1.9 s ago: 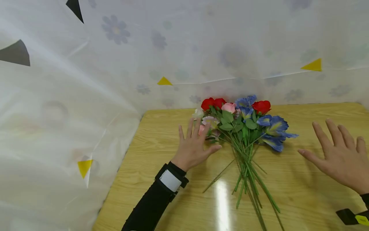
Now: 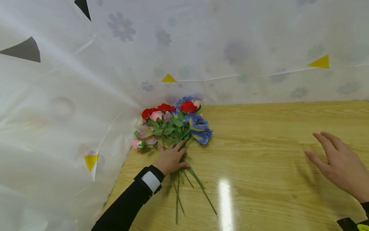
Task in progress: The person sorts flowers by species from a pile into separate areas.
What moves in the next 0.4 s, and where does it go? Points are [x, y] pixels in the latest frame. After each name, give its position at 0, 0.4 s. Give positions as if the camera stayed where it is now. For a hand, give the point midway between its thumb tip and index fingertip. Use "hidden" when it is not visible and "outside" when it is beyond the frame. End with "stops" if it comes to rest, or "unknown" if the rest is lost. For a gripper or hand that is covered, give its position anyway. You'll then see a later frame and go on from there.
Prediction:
right hand: [312, 141] [325, 135]

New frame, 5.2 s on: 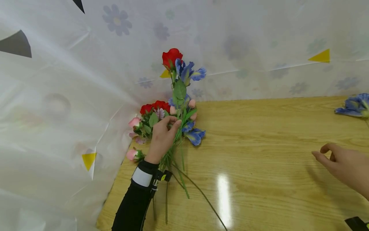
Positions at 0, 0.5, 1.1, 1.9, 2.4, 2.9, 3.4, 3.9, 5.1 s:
red rose: [176, 82] [169, 94] [156, 103] [179, 104] [246, 115] [296, 110] [303, 124] [298, 124] [298, 124]
blue iris: [189, 72] [172, 89] [160, 86] [175, 97] [183, 104] [183, 104] [183, 104] [183, 104] [197, 85]
left hand: [181, 122] [179, 125] [176, 124] [196, 133] [255, 149] [226, 149] [182, 147] [160, 144] [185, 140]
right hand: [320, 153] [311, 161] [305, 164] [286, 165] [253, 176] [306, 166] [322, 173] [327, 175] [299, 178]

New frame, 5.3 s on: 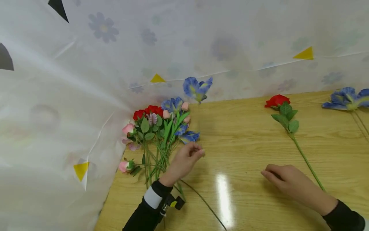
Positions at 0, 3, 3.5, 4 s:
blue iris: [197, 88] [328, 109] stops
blue iris: [189, 135] [189, 135] [187, 116] [200, 98]
left hand: [206, 151] [172, 149] [177, 136] [210, 133]

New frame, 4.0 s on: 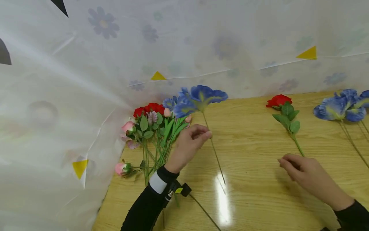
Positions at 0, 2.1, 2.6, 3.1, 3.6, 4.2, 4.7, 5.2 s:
blue iris: [203, 98] hidden [351, 103] stops
pink tulip: [178, 121] [178, 121] [178, 112] [208, 103] [232, 108] [231, 127] stops
left hand: [212, 133] [170, 152] [173, 142] [219, 144] [238, 147] [189, 141] [169, 151] [169, 149]

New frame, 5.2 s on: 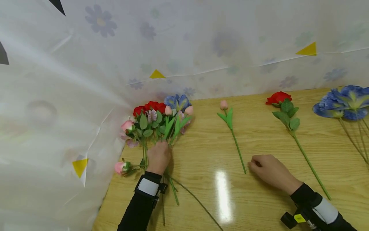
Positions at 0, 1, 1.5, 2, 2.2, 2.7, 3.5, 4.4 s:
blue iris: [178, 102] [178, 102] [178, 102] [178, 102] [178, 102] [178, 102] [182, 102] [191, 76]
pink tulip: [179, 125] [222, 117] [237, 115] [240, 123] [238, 124] stops
left hand: [168, 147] [230, 146] [228, 147] [191, 142] [180, 142] [168, 148] [167, 149] [193, 141]
right hand: [252, 167] [233, 171] [243, 165] [249, 153] [247, 155] [246, 160] [251, 166] [245, 164]

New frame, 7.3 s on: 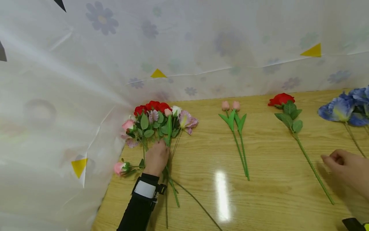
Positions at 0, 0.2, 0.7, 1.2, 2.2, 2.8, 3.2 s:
pink tulip: [169, 129] [169, 129] [174, 119] [210, 115] [235, 121] [235, 126] [234, 126]
left hand: [169, 148] [170, 153] [177, 141] [218, 142] [209, 144] [180, 145] [174, 150]

